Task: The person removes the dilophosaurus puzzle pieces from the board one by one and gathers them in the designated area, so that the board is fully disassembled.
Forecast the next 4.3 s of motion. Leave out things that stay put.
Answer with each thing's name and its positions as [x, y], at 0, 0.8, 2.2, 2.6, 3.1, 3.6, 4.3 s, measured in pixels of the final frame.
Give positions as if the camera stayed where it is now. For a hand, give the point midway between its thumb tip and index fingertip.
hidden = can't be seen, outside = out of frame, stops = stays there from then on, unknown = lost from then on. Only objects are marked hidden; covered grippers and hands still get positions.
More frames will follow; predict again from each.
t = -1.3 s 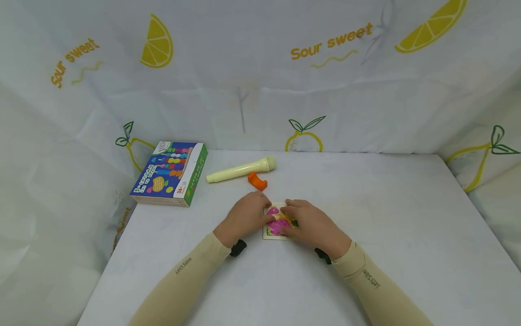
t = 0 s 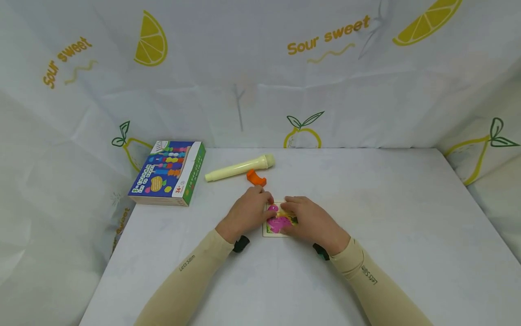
puzzle piece with pink dinosaur head: [273, 208] [273, 208] [245, 204] [221, 204] [220, 206] [220, 206] hidden
left hand: [280, 212] [279, 208] [249, 198] [225, 199] [225, 200] [224, 200] [268, 204]

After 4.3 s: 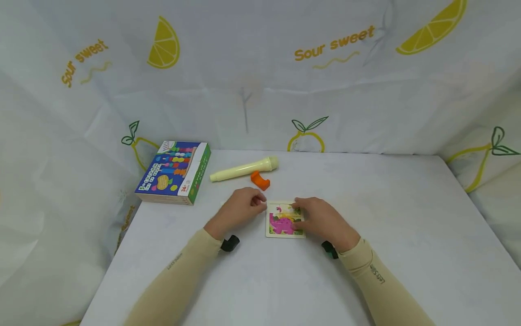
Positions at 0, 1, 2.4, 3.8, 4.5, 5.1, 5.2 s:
pale cream puzzle piece: [282, 210] [287, 208] [286, 208] [282, 208] [240, 202] stops
left hand: [271, 205] [292, 211] [292, 206] [288, 202] [244, 199] stops

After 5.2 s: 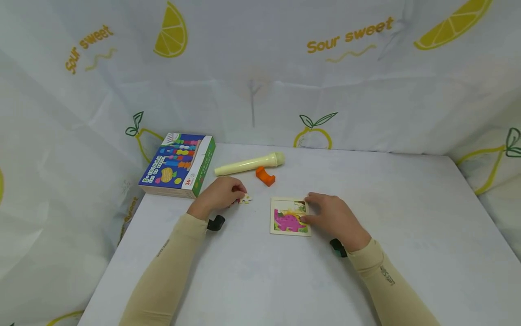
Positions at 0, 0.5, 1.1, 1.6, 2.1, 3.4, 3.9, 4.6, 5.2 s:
cream and green puzzle piece with dark spot: [300, 206] [300, 206] [302, 207] [301, 208] [301, 207] [262, 199] [258, 199] hidden hidden
left hand: [250, 196] [263, 195] [305, 208] [307, 210] [307, 210] [270, 193] [266, 196] [277, 199] [285, 216]
right hand: [310, 211] [310, 211] [310, 211] [310, 211] [311, 211] [310, 212] [310, 211] [306, 213] [301, 220]

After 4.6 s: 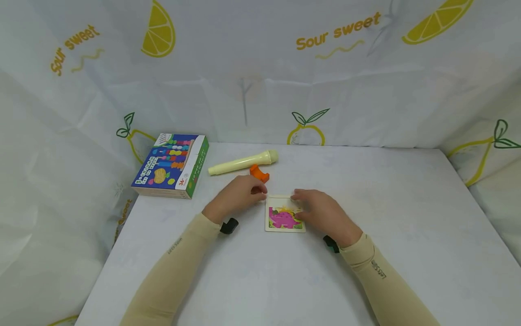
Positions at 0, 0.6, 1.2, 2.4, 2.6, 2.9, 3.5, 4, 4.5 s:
pink and green puzzle piece: [274, 213] [276, 214] [276, 214] [275, 211] [275, 210] [274, 209] [225, 214] [218, 216] [218, 215]
left hand: [272, 196] [280, 213] [279, 214] [280, 212] [280, 210] [277, 208] [228, 211] [221, 212] [267, 205]

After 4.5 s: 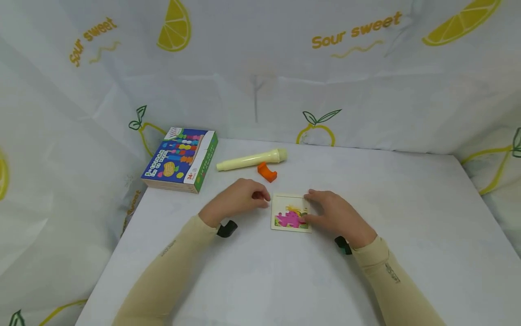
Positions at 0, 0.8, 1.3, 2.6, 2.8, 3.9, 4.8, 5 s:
pink and yellow puzzle piece: [291, 213] [294, 213] [294, 213] [292, 211] [292, 210] [244, 209] stops
left hand: [274, 204] [297, 212] [298, 212] [298, 206] [298, 206] [250, 202] [268, 201] [296, 207]

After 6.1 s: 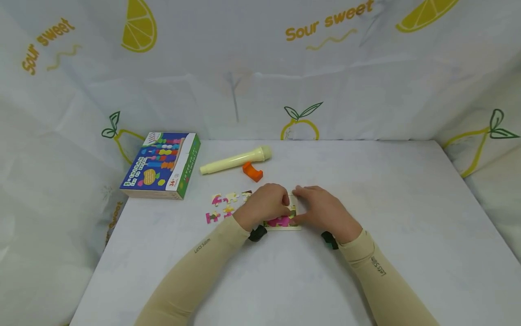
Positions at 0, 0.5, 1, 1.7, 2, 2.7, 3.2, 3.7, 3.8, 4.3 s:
yellow and green puzzle piece: [291, 212] [291, 211] [291, 211] [290, 211] [289, 210] [262, 202] [244, 207] stops
left hand: [295, 211] [294, 210] [294, 206] [294, 205] [294, 205] [266, 199] [248, 203] stops

